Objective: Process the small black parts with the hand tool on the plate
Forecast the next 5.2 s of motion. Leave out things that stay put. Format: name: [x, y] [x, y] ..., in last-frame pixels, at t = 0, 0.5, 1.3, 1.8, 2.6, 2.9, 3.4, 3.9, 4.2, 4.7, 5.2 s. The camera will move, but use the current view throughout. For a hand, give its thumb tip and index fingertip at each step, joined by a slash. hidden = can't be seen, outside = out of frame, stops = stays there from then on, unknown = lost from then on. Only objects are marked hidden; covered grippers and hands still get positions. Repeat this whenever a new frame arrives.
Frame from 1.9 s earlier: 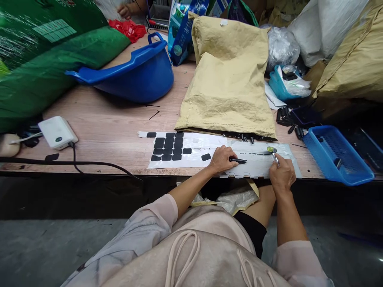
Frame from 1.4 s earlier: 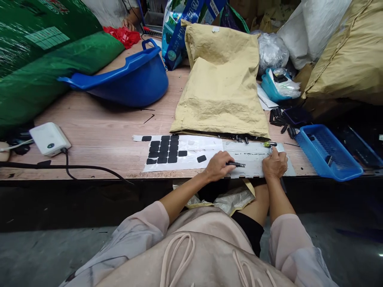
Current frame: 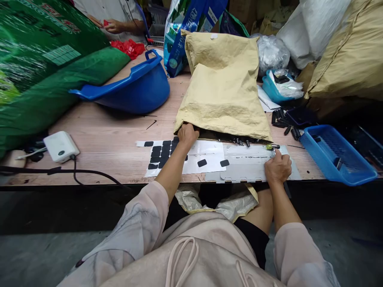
small hammer with yellow-green head: [276, 154] [277, 154] [274, 155] [243, 170] [256, 165] [278, 158] [278, 154] stops
black pen-shaped part: hidden [203, 142] [232, 165] [233, 165] [233, 165] [233, 166] [233, 169] hidden hidden hidden hidden
left hand: [195, 131]/[192, 130] [201, 145]/[204, 143] [233, 169]/[232, 165] [233, 169]/[233, 165] [233, 169]/[233, 165] [233, 170]/[233, 166] [235, 174]/[232, 170] [217, 204]/[219, 198] [228, 187]/[228, 186] [216, 133]/[214, 132] [215, 138]/[214, 139]
right hand: [274, 157]/[275, 150] [274, 157]/[275, 150] [272, 160]/[272, 151] [246, 177]/[241, 167] [258, 170]/[255, 161] [277, 161]/[276, 153] [276, 156]/[276, 149] stops

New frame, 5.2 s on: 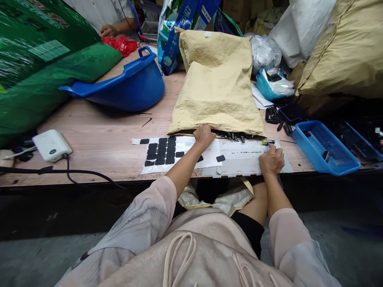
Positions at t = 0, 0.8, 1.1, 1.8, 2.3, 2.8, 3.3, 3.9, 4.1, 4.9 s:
small hammer with yellow-green head: [271, 149] [271, 149] [263, 152] [240, 160] [273, 149] [272, 145] stops
left hand: [210, 135]/[210, 136] [227, 161]/[226, 157] [227, 161]/[227, 157] [229, 161]/[228, 158] [229, 158]/[227, 158] [226, 150]/[224, 159] [217, 193]/[215, 194] [212, 146]/[212, 145] [202, 131]/[205, 123] [205, 125]/[205, 118]
right hand: [267, 152]/[269, 145] [269, 151]/[269, 145] [262, 157]/[262, 148] [242, 165]/[238, 156] [271, 152]/[271, 145] [267, 148]/[269, 140] stops

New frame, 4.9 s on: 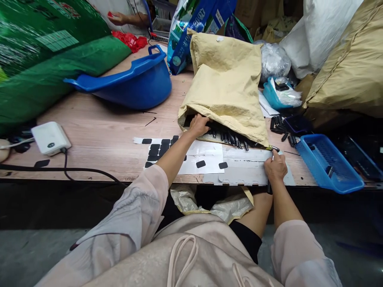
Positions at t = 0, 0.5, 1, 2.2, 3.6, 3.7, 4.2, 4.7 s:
small hammer with yellow-green head: [274, 155] [273, 155] [273, 155] [243, 172] [276, 157] stops
black pen-shaped part: hidden [222, 152] [232, 165] [233, 165] [236, 206] [229, 209] hidden hidden
left hand: [210, 129]/[210, 122] [222, 154]/[220, 151] [233, 169]/[232, 165] [232, 169]/[232, 166] [232, 202]/[233, 203] [227, 209]/[228, 209] [224, 213]/[224, 209] [209, 125]/[214, 116]
right hand: [271, 157]/[273, 149] [271, 158]/[272, 149] [269, 157]/[273, 150] [249, 177]/[245, 167] [273, 159]/[275, 153] stops

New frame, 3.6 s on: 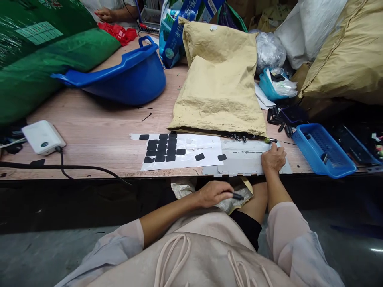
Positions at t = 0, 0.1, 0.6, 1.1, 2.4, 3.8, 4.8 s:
small hammer with yellow-green head: [273, 147] [273, 148] [273, 147] [272, 147] [272, 148] [275, 148] [243, 161]
left hand: [232, 192]/[233, 192] [228, 199]/[228, 199] [224, 202]/[224, 200] [206, 118]/[211, 109] unknown
right hand: [270, 150]/[272, 143] [270, 150]/[272, 143] [270, 150]/[272, 144] [269, 150]/[272, 143] [270, 150]/[272, 144] [273, 151]/[274, 146] [244, 167]/[241, 158]

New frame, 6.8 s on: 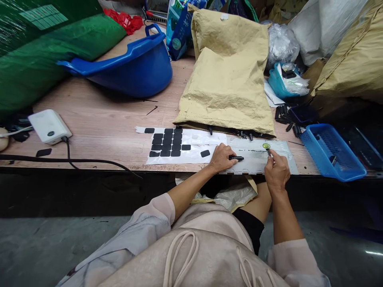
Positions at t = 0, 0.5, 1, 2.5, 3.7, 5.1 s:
small hammer with yellow-green head: [270, 154] [276, 149] stops
black pen-shaped part: [236, 157] [236, 157] [235, 197] hidden hidden hidden
black pen-shaped part: hidden hidden hidden [242, 151] [237, 156] [237, 156]
left hand: [236, 160]/[236, 158] [236, 159]/[236, 158] [235, 197]/[236, 195] [238, 155]/[237, 156] [235, 159]/[237, 156] [234, 159]/[236, 155]

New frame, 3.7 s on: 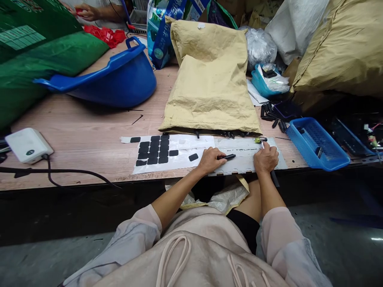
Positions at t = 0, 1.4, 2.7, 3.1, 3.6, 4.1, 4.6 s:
small hammer with yellow-green head: [263, 147] [263, 146] [236, 161] [241, 155] [244, 160] [264, 150] [268, 144]
right hand: [262, 149]/[263, 143] [262, 149]/[263, 143] [238, 165]/[234, 157] [242, 164]/[238, 152] [244, 165]/[240, 155] [264, 153]/[263, 146] [267, 146]/[267, 140]

